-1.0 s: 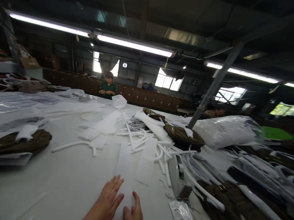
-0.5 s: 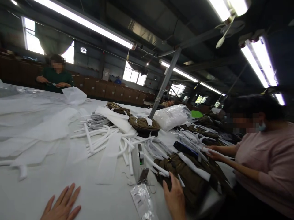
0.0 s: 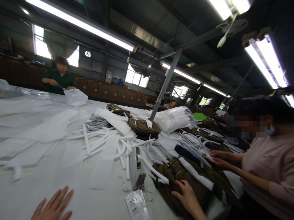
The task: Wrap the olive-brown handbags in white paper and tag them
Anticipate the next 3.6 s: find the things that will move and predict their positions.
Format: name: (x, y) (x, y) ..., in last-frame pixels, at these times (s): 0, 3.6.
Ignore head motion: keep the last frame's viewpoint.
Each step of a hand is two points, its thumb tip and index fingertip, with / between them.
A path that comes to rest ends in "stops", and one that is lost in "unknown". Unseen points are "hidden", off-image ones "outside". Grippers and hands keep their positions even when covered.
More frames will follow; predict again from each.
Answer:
olive-brown handbag: (185, 183) outside
left hand: (68, 211)/(72, 193) outside

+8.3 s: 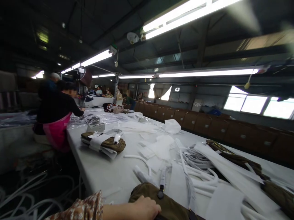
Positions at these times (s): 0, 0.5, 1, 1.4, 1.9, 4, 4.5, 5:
olive-brown handbag: (163, 208) outside outside outside outside outside stops
white paper sheet: (225, 202) (225, 202) (225, 202) (225, 202) (225, 202) (224, 204) (206, 208) (180, 213)
white foam tube: hidden hidden hidden hidden hidden outside (205, 218) (173, 209)
left hand: outside/(159, 213) outside/(155, 215) outside outside outside unknown

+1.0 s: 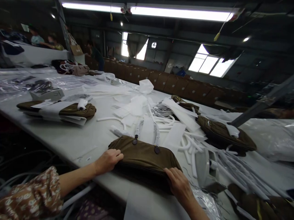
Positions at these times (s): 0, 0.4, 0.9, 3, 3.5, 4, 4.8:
white paper sheet: (175, 137) (175, 137) (175, 137) (179, 133) (166, 141) (145, 153) (144, 158)
white foam tube: hidden hidden hidden (182, 142) (165, 144) (144, 145) (140, 152)
right hand: (168, 178)/(161, 171) (167, 184)/(164, 170) (158, 186)/(160, 180) (181, 137)/(180, 143) unknown

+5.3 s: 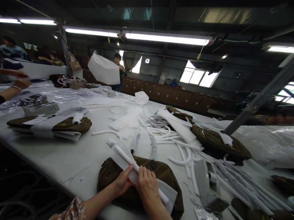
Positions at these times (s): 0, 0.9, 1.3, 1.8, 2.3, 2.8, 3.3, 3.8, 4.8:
olive-brown handbag: (139, 188) (138, 190) (140, 182) stops
long white paper strip: (144, 144) (144, 144) (144, 144) (144, 144) (144, 144) (144, 144) (140, 174) (144, 186) (141, 178)
white paper sheet: (140, 177) outside (136, 198) (144, 204) (142, 204) (140, 203) stops
white foam tube: (140, 174) (139, 212) hidden hidden hidden hidden hidden hidden hidden
left hand: (134, 164)/(138, 163) (145, 181)/(147, 176) (141, 204)/(148, 188) (137, 209)/(150, 191) (138, 206)/(153, 198) unknown
right hand: (136, 181)/(139, 166) outside/(149, 213) (144, 199)/(140, 196) (157, 198)/(156, 187) (156, 189)/(154, 176) (145, 141)/(148, 137) (146, 181)/(142, 176) (157, 204)/(148, 193) (142, 184)/(141, 169)

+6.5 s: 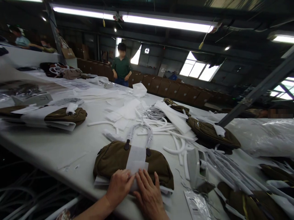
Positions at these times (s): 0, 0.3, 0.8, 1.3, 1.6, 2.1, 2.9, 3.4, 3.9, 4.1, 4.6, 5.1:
piece of clear tape: hidden hidden hidden hidden (214, 174) (212, 183) (187, 187) (134, 164) (135, 161) (133, 164) stops
left hand: (132, 174)/(130, 179) (135, 186)/(140, 171) (134, 201)/(138, 175) (133, 200)/(140, 181) (132, 195)/(139, 182) (132, 194)/(139, 182) (135, 197)/(141, 181) (136, 198)/(141, 178) (140, 195)/(142, 178) (134, 193)/(142, 181) (136, 192)/(142, 183) (137, 193)/(142, 183)
right hand: (137, 188)/(137, 175) (135, 190)/(134, 176) (143, 191)/(141, 173) (136, 182)/(136, 169) (211, 177)/(207, 176) (214, 181)/(214, 186) (192, 189)/(189, 189) (137, 162)/(134, 165) (134, 158)/(137, 156) (173, 153)/(173, 154) unknown

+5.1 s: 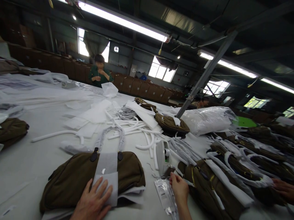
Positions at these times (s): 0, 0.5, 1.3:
long white paper strip: (106, 176) (105, 177) (105, 170)
piece of clear tape: hidden (130, 176) (110, 168)

